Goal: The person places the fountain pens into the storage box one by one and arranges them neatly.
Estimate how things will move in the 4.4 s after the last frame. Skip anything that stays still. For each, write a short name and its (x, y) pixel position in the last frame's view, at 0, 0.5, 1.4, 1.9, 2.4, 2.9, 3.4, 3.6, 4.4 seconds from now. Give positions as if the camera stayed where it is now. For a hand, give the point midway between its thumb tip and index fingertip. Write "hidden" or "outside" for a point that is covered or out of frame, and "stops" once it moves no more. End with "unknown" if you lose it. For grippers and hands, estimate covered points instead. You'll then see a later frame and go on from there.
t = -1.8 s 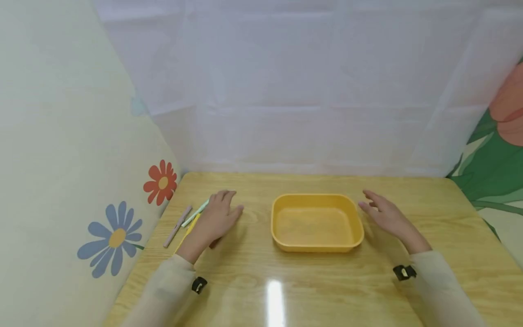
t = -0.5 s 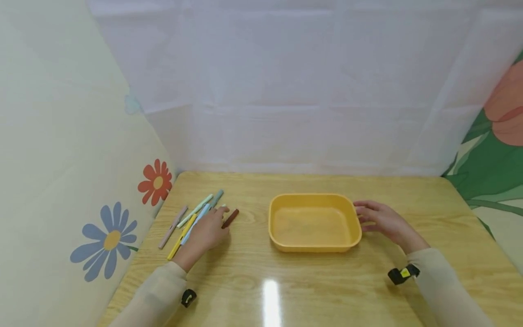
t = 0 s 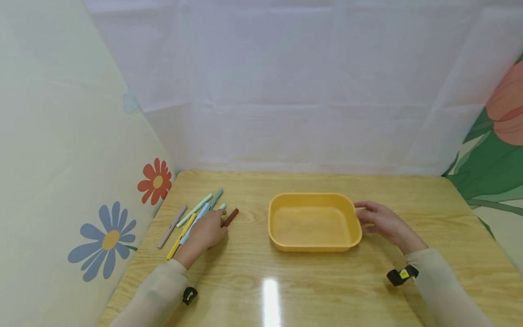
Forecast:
dark red fountain pen: (222, 228) (223, 230) (239, 227) (252, 220) (262, 216) (275, 211) (289, 208) (294, 208) (312, 211)
left hand: (211, 218) (210, 228) (227, 220) (239, 213) (249, 207) (259, 202) (272, 199) (278, 199) (295, 203)

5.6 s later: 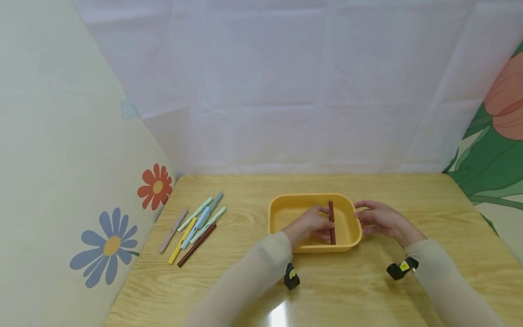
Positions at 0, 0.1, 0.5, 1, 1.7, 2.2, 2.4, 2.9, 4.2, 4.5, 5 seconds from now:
left hand: (316, 219) (316, 220) (320, 222) (322, 227) (318, 220) (310, 213) (304, 210) (286, 210) (220, 226) (206, 228) (198, 233)

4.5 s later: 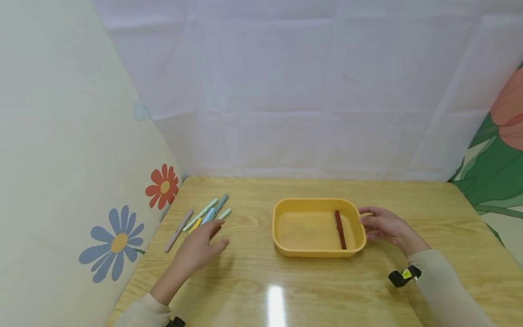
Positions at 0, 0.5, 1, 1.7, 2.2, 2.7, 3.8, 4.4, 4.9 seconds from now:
dark red fountain pen: (201, 246) (201, 246) (201, 246) (208, 250) (218, 246) (229, 237) (249, 230) (259, 224) (269, 220)
left hand: (211, 229) (203, 233) (199, 236) (198, 240) (207, 235) (216, 226) (233, 220) (244, 214) (255, 211)

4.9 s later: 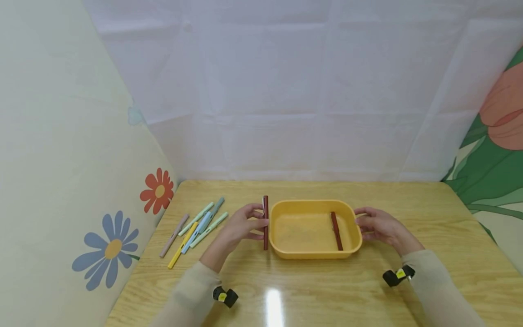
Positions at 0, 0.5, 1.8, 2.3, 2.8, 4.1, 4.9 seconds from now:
dark red fountain pen: (266, 223) (276, 220) (301, 219) (307, 220) (314, 223) (324, 228) (327, 229)
left hand: (251, 213) (260, 212) (285, 210) (291, 212) (297, 215) (309, 223) (311, 225)

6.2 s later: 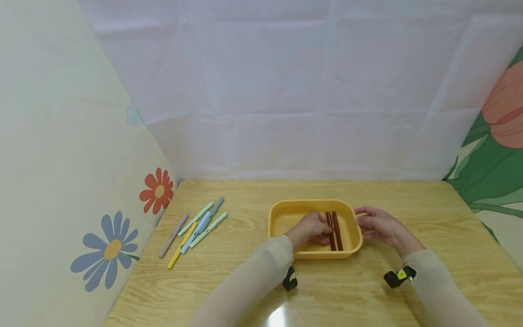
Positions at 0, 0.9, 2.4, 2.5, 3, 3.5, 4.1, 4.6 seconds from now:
left hand: (312, 227) (300, 222) (242, 210) (239, 211) (223, 212) (212, 218) (208, 222) (203, 226)

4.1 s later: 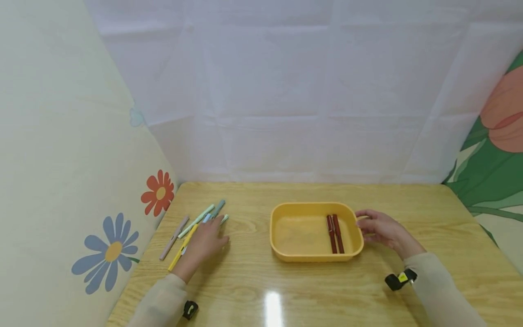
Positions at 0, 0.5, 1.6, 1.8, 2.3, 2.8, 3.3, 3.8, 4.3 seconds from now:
mint green fountain pen: (211, 232) (214, 240) (239, 234) (245, 234) (262, 228) (277, 224) (291, 220) (301, 219) (311, 223)
left hand: (209, 224) (205, 228) (224, 220) (230, 219) (247, 219) (261, 213) (274, 210) (284, 210) (294, 214)

